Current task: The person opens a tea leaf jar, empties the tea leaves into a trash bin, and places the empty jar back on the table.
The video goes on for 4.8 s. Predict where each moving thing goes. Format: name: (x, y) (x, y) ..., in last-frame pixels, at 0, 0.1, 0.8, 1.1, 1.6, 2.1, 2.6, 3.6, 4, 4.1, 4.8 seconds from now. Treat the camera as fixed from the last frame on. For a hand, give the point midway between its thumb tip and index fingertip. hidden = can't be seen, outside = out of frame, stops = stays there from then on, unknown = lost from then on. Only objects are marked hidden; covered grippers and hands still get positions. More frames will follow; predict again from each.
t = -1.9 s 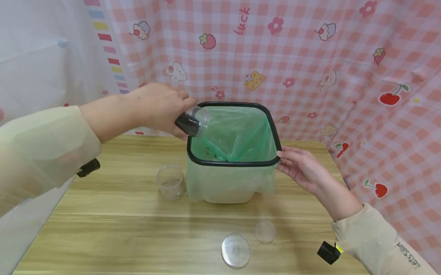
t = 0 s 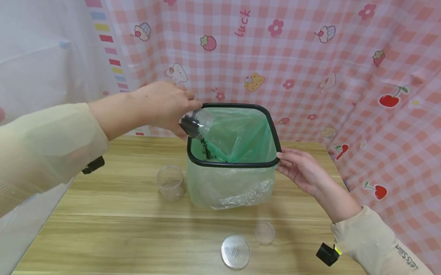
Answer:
clear plastic tea jar: (194, 121) (194, 121) (195, 121) (193, 125) (198, 128) (198, 132) (198, 130) (194, 136) (191, 135) (189, 134) (175, 129)
left hand: (192, 124) (192, 124) (194, 125) (194, 129) (198, 132) (207, 131) (209, 130) (197, 138) (195, 137) (193, 135) (179, 128)

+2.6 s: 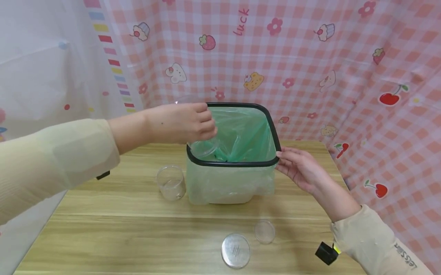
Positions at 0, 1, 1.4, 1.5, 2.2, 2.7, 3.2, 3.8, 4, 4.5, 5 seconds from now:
clear plastic tea jar: (197, 130) (194, 136) (190, 135) (189, 134) (174, 128) (152, 129) (147, 138) (148, 152) (147, 155) (152, 162) hidden
left hand: (209, 129) (196, 138) (194, 136) (193, 135) (179, 127) (155, 129) (151, 135) (151, 148) (151, 151) (155, 159) unknown

